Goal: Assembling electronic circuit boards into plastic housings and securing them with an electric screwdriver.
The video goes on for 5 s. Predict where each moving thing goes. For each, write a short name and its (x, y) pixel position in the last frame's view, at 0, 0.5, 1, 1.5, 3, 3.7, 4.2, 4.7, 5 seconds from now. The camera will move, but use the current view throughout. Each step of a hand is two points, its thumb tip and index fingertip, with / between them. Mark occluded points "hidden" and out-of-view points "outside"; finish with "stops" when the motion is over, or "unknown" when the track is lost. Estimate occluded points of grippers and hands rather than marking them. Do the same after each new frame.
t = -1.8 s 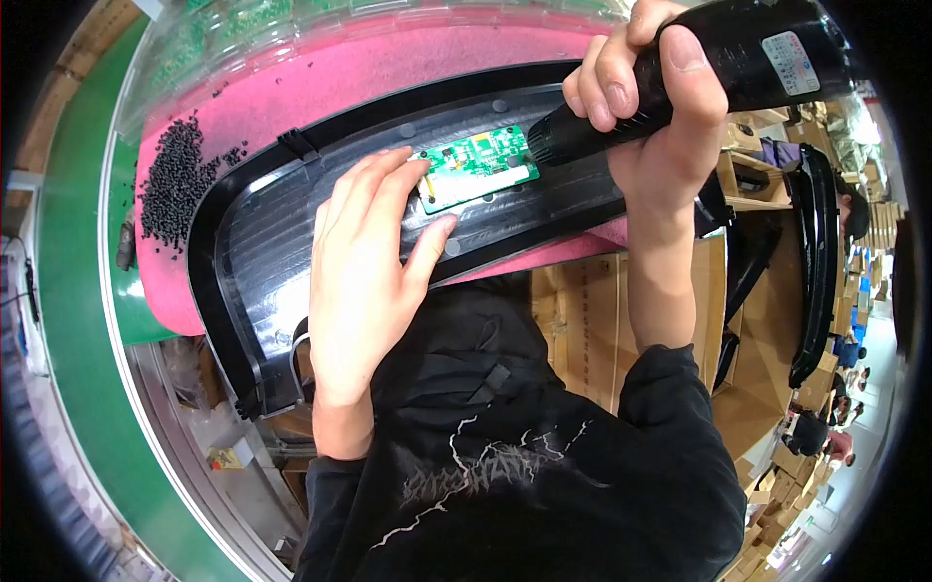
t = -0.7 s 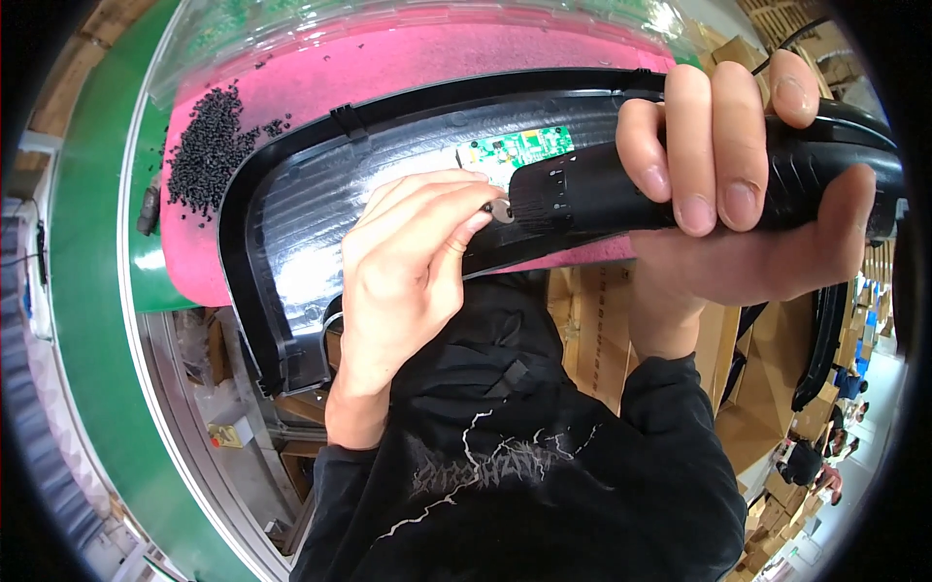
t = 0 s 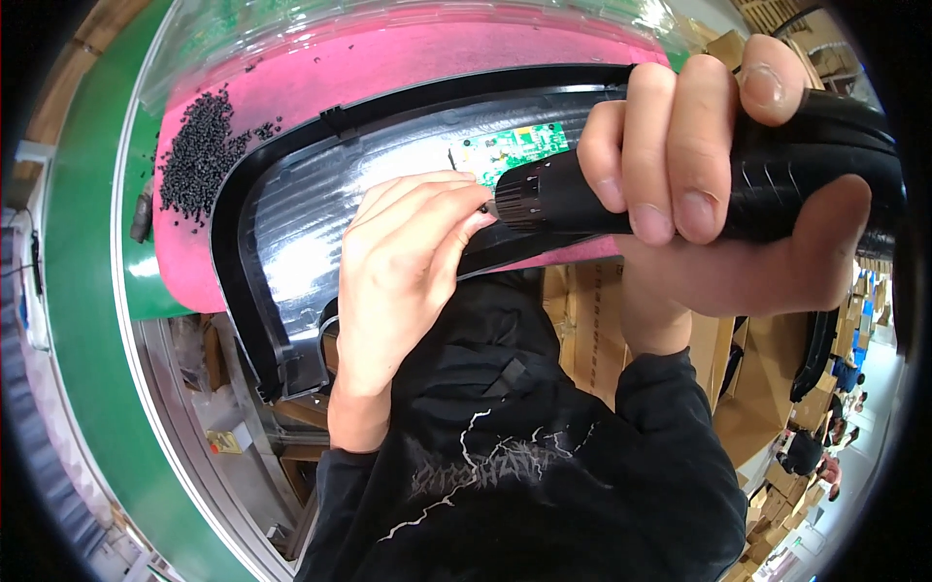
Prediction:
black electric screwdriver: (692, 172) (750, 112) (712, 63) (705, 80) (599, 38) stops
black plastic housing: (415, 160) (415, 160) (415, 160) (414, 214) (104, 458) stops
green circuit board: (510, 148) (510, 148) (510, 148) (509, 176) (101, 460) stops
black plastic housing: (818, 342) (818, 342) (818, 342) (818, 342) (825, 269) (484, 178) (458, 185) (463, 192) (447, 189)
green circuit board: hidden hidden hidden hidden hidden hidden hidden outside (623, 164)
left hand: (477, 218)/(479, 191) (481, 212)/(469, 159) (480, 214)/(478, 164) (276, 321)/(290, 351) (97, 399)/(91, 360) (537, 298)/(549, 252) (510, 269)/(495, 243) (505, 261)/(481, 226) (543, 275)/(492, 136)
right hand: (887, 294)/(798, 86) (791, 140)/(774, 111) (677, 31)/(643, 25) (730, 26)/(698, 16) (827, 314)/(831, 316) (659, 244)/(658, 229) outside unknown

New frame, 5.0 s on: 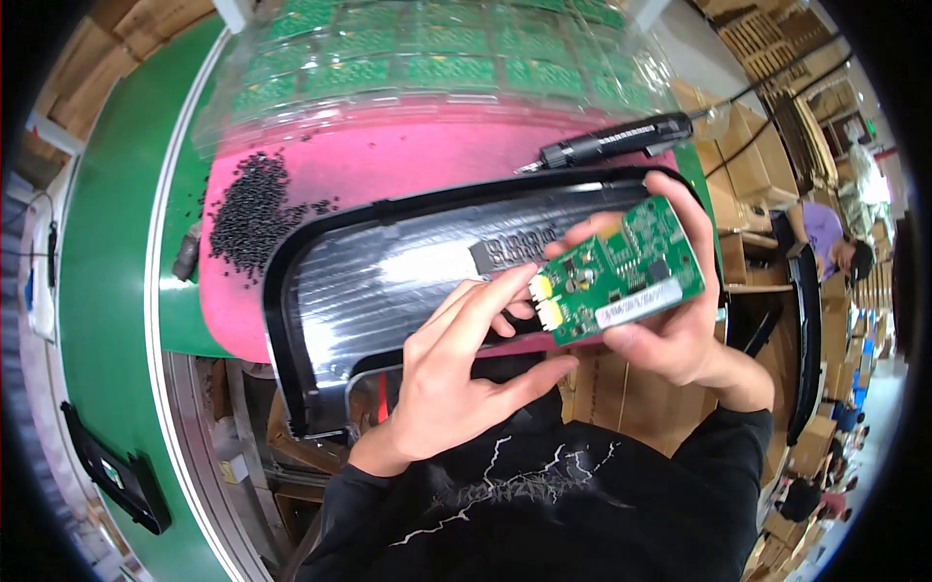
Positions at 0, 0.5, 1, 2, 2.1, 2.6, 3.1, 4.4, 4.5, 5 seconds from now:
black electric screwdriver: (615, 141) (615, 141) (615, 141) (615, 141) (615, 141) (615, 141) (615, 141) (715, 317) (716, 332) (721, 374)
green circuit board: (619, 272) (551, 299) (517, 255) (514, 255) (514, 253) (521, 250) stops
bunch of small black screws: hidden hidden hidden hidden hidden hidden hidden (537, 317) (537, 324) (565, 313)
left hand: (552, 358)/(522, 255) (492, 340)/(492, 284) (463, 300)/(463, 242) (467, 299)/(466, 240) (468, 300)/(467, 240) (506, 316)/(484, 248) (241, 283)/(219, 255) (527, 320)/(534, 293) (531, 324)/(537, 298) (513, 307)/(526, 288)
right hand: (606, 339)/(647, 152) (590, 319)/(594, 242) (557, 280)/(556, 221) (556, 276)/(558, 220) (558, 276)/(557, 219) (582, 262)/(575, 201) (693, 171)/(692, 138) (847, 290)/(800, 202) (850, 318)/(815, 228) (839, 412)/(853, 333)

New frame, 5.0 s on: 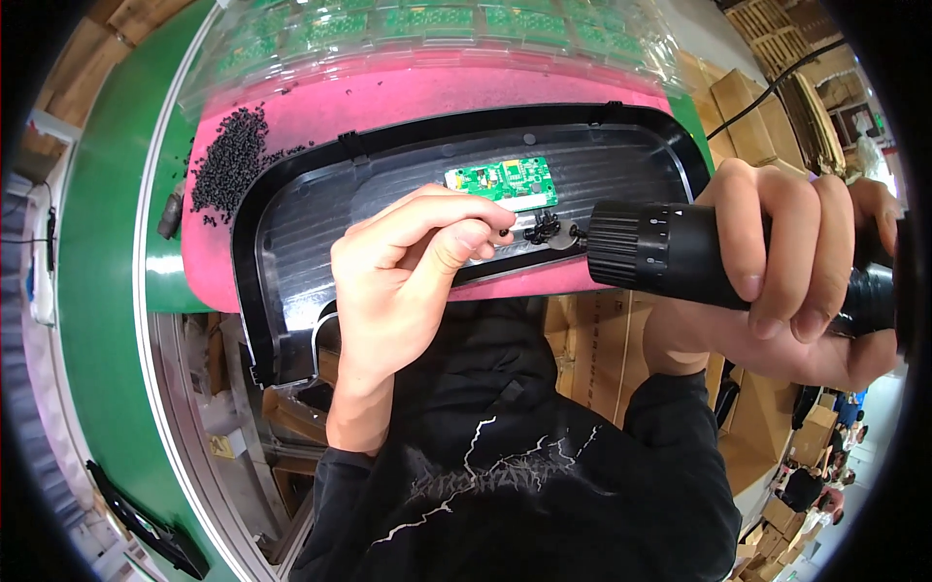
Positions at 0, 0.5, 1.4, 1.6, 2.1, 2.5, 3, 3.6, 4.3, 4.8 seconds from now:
black electric screwdriver: (743, 259) (730, 260) (712, 217) (708, 213) (709, 128) (682, 105) (645, 84) (654, 85) (652, 90) (637, 81)
bunch of small black screws: (542, 228) (517, 224) (510, 191) (504, 187) (555, 129) (542, 143) (535, 142) (535, 149) stops
left hand: (488, 233)/(501, 211) (487, 244)/(496, 206) (474, 216)/(491, 182) (474, 212)/(488, 180) (450, 194)/(453, 186) (471, 214)/(468, 210) (475, 214)/(468, 209) (476, 208)/(470, 204) (474, 208)/(467, 205) (465, 205)/(464, 202)
right hand: (877, 358)/(888, 245) (866, 376)/(873, 253) (865, 339)/(845, 155) (862, 333)/(825, 138) (815, 168)/(732, 46) (744, 106)/(692, 55) (634, 23)/(611, 26) (652, 41)/(620, 19) (636, 37)/(614, 22) (582, 36)/(579, 25)

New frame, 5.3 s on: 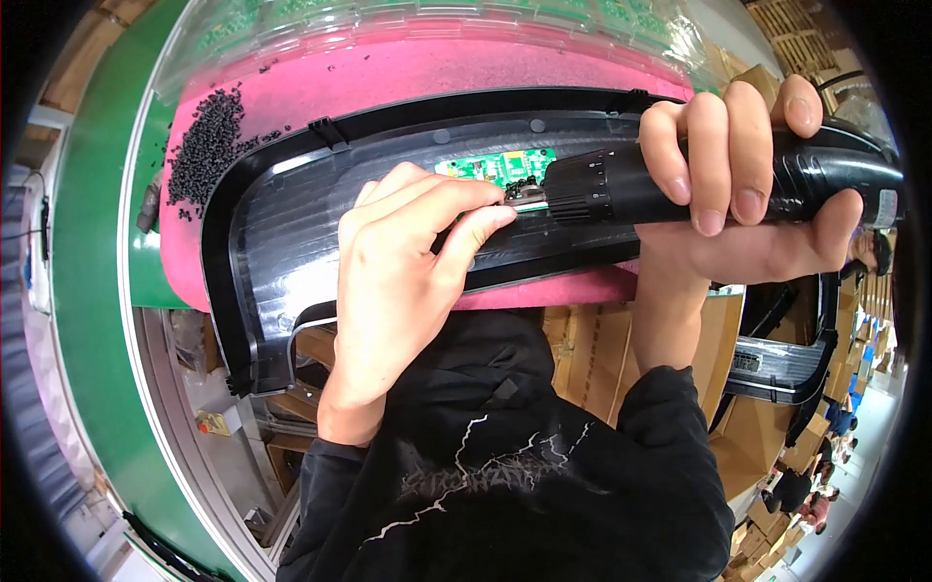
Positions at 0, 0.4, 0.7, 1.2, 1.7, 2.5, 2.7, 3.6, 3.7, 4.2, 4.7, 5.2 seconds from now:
black electric screwdriver: (721, 178) (716, 192) (715, 209) (675, 182) (671, 162) (641, 90) (647, 137) (641, 59) (638, 53) (661, 80) (667, 177) (745, 163)
bunch of small black screws: (517, 189) (519, 194) (525, 210) (477, 194) (416, 214) (380, 234) (369, 240) hidden hidden hidden (423, 268) (562, 196)
left hand: (501, 216)/(485, 199) (505, 220)/(489, 200) (511, 239)/(495, 216) (377, 191)/(372, 197) (405, 204)/(400, 206) (425, 217)/(415, 212) (437, 227)/(423, 218) (421, 213)/(404, 237) (423, 211)/(405, 235) (435, 225)/(415, 219) (447, 262)/(435, 242) (453, 242)/(442, 183)
right hand: (856, 244)/(810, 120) (853, 268)/(814, 144) (852, 289)/(810, 159) (815, 247)/(735, 95) (760, 224)/(606, 59) (568, 167)/(428, 67) (791, 227)/(550, 27) outside outside/(493, 4) (692, 41)/outside (854, 265)/(712, 50) (838, 219)/(747, 89)

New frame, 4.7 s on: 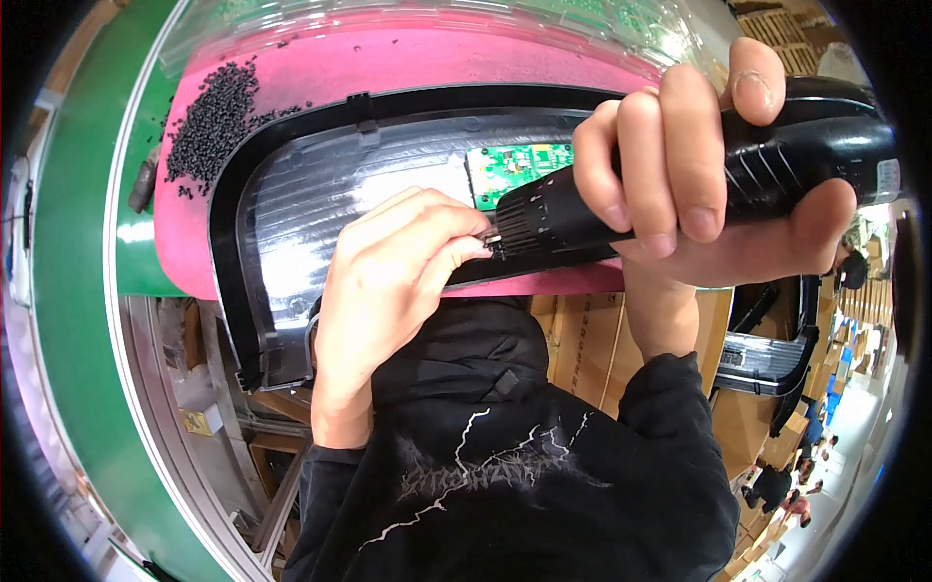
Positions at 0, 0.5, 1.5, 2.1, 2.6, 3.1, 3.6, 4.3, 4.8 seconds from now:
black electric screwdriver: (692, 178) (752, 171) (732, 116) (589, 52) stops
black plastic housing: (459, 186) (459, 186) (459, 186) (512, 203) hidden (25, 251) (119, 469) stops
green circuit board: (517, 169) (517, 169) (517, 169) (544, 180) hidden hidden hidden (97, 456) (97, 456)
black plastic housing: (766, 361) (766, 361) (766, 361) (766, 361) (787, 362) (788, 360) (688, 208) (491, 203) (495, 210)
bunch of small black screws: (488, 240) (617, 183) hidden hidden hidden hidden hidden hidden hidden
left hand: (480, 245)/(470, 223) (483, 226)/(478, 167) (287, 424)/(281, 398) (288, 366)/(351, 303) (97, 415)/(97, 395) (72, 406)/(68, 383) (145, 334)/(159, 281) (267, 222)/(248, 200) (275, 225)/(260, 196)
right hand: (851, 246)/(779, 92) (835, 218)/(772, 113) (729, 113)/(678, 65) (710, 69)/(683, 47) (803, 276)/(815, 311) (755, 342)/(753, 348) (712, 314)/(719, 308) outside outside

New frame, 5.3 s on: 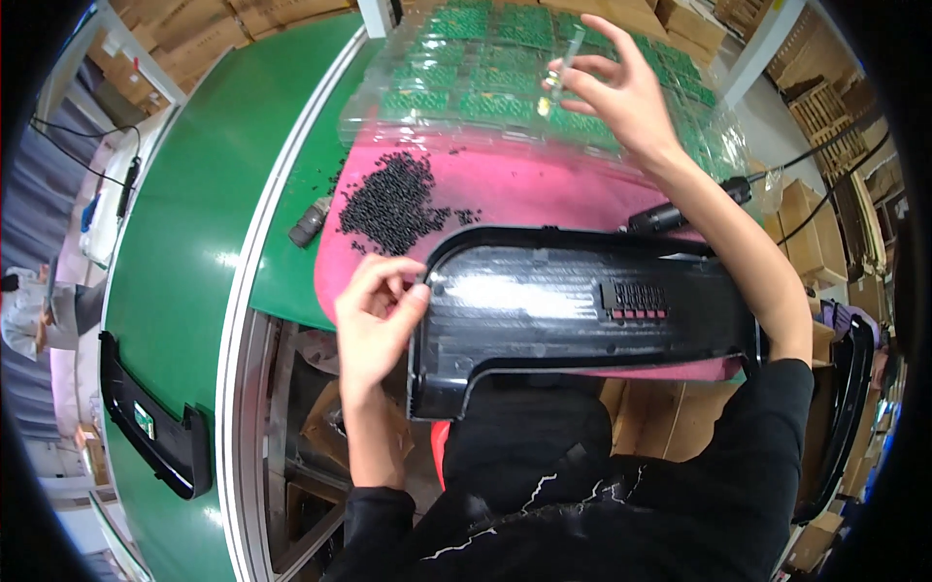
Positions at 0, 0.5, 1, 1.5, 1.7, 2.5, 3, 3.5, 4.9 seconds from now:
black electric screwdriver: (673, 214) (673, 214) (673, 214) (673, 214) (673, 214) (673, 214) (667, 177) (748, 252) (754, 365)
green circuit board: (562, 70) (663, 267) (629, 294) (618, 291) (619, 290) (628, 294) stops
left hand: (420, 292)/(414, 268) (626, 339)/(594, 242) (589, 321)/(596, 266) (576, 320)/(581, 264) (576, 321)/(582, 264) (586, 327)/(594, 260) (596, 328)/(598, 261) (617, 312)/(617, 269) (624, 333)/(631, 315)
right hand: (561, 75)/(582, 24) (674, 307)/(695, 191) (652, 320)/(665, 269) (640, 321)/(650, 271) (639, 322)/(651, 273) (722, 247)/(728, 230) (669, 146)/(679, 137) (826, 216)/(803, 222) (813, 451)/(822, 348)

